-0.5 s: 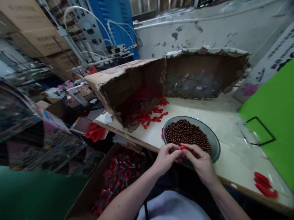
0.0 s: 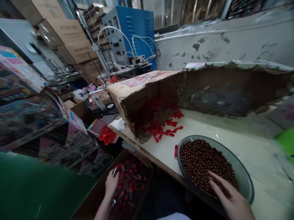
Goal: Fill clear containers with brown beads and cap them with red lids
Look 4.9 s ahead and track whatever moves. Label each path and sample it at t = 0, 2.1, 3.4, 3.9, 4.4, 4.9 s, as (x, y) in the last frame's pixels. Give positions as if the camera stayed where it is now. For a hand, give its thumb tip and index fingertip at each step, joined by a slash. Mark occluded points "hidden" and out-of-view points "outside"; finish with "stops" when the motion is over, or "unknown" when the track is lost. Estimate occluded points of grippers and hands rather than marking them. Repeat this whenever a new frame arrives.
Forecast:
handful of red lids: hidden (153, 106) (212, 150) (211, 151) (205, 149) (205, 149)
clear plastic container: hidden hidden hidden hidden (270, 183) (247, 178)
left hand: (121, 170)/(119, 168) (148, 105)/(148, 104) (213, 173)/(221, 167) (215, 167)/(221, 166) (205, 173)/(210, 172) (196, 157)/(202, 158)

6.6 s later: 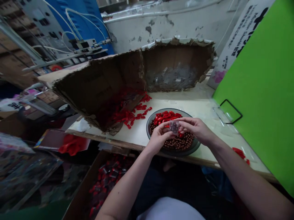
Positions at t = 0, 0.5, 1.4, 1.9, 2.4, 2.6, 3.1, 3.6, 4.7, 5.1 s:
clear plastic container: (174, 127) (175, 127) (174, 126) (173, 124) (174, 125) (174, 126) (164, 123) (166, 125) (166, 129) (174, 132)
red plastic lid: hidden hidden hidden hidden hidden hidden (183, 126) (183, 124) (169, 123) (178, 128)
left hand: (175, 132)/(173, 122) (176, 134)/(173, 121) (174, 129)/(172, 119) (174, 128)/(172, 119) (175, 127)/(176, 122) (176, 128)/(177, 123) (163, 122)/(164, 120) (166, 123)/(167, 121) (168, 124)/(170, 126) (176, 127)/(178, 131)
right hand: (179, 123)/(173, 121) (180, 124)/(175, 121) (178, 123)/(174, 121) (179, 141)/(174, 140) (184, 120)/(184, 116) (178, 121)/(176, 118) (181, 132)/(181, 130) (181, 124)/(179, 122) (177, 130)/(170, 121) (177, 119)/(171, 118)

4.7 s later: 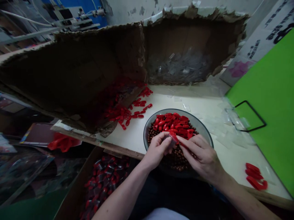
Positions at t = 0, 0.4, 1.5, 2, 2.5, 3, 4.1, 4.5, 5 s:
clear plastic container: (170, 143) (180, 150) (193, 158) (187, 160) hidden hidden hidden hidden hidden
red plastic lid: (174, 137) (187, 145) (205, 158) (198, 160) hidden hidden hidden hidden hidden
clear plastic container: hidden hidden hidden hidden hidden hidden (175, 144) (182, 140) (180, 138)
left hand: (173, 137)/(175, 139) (185, 144)/(186, 148) (198, 165)/(204, 147) (191, 171)/(195, 143) unknown
right hand: (185, 146)/(176, 135) (187, 134)/(178, 130) (207, 128)/(187, 130) (193, 130)/(171, 130) (224, 140)/(225, 135) unknown

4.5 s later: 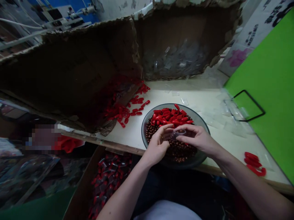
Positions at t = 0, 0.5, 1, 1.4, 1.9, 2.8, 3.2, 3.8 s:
clear plastic container: (178, 134) (175, 131) (176, 133) (175, 131) (175, 133) (162, 130) (163, 131) (177, 138)
left hand: (171, 143)/(175, 126) (176, 139)/(175, 124) (178, 141)/(176, 125) (177, 138)/(175, 123) (177, 139)/(176, 127) (161, 129)/(162, 127) (164, 131)/(164, 128) (178, 138)/(180, 134)
right hand: (177, 138)/(173, 131) (187, 133)/(182, 131) (185, 140)/(182, 137) (174, 148)/(166, 146) (186, 127)/(183, 123) (189, 134)/(182, 133) (189, 134)/(189, 132) (182, 135)/(180, 129)

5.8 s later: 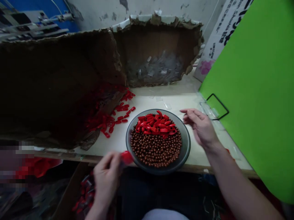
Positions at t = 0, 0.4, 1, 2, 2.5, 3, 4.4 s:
clear plastic container: hidden hidden (192, 123) (166, 144) (160, 145) (154, 147) (150, 141)
empty clear plastic container: hidden hidden hidden (123, 118) (125, 132) stops
right hand: (188, 112)/(180, 113) (187, 124)/(187, 120) (192, 120)/(187, 121) (171, 144)/(166, 143) (159, 146)/(156, 147) (154, 146)/(152, 140) (161, 149)/(158, 144)

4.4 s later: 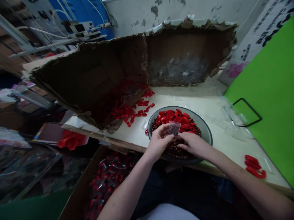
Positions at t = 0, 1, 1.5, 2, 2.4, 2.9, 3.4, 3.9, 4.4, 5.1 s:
clear plastic container: (174, 129) (178, 134) (165, 127) (171, 126) (181, 128) (179, 131) (186, 134) (187, 139) (181, 133) (187, 134)
red plastic lid: hidden hidden (190, 131) (193, 126) (189, 125) (184, 129) (192, 132) (194, 137) (186, 129) (190, 128)
left hand: (178, 135)/(175, 125) (181, 138)/(180, 130) (165, 126)/(165, 124) (171, 126)/(171, 125) (181, 128)/(182, 127) (181, 130)/(183, 128) (188, 130)/(188, 131) (190, 132)/(189, 136) (182, 126)/(181, 131) (186, 129)/(186, 130)
right hand: (180, 142)/(176, 138) (187, 122)/(176, 120) (191, 133)/(188, 132) (189, 129)/(187, 126) (190, 126)/(186, 123) (184, 131)/(182, 130) (189, 110)/(183, 118) (179, 113)/(175, 115) (189, 114)/(184, 113) (188, 130)/(187, 127)

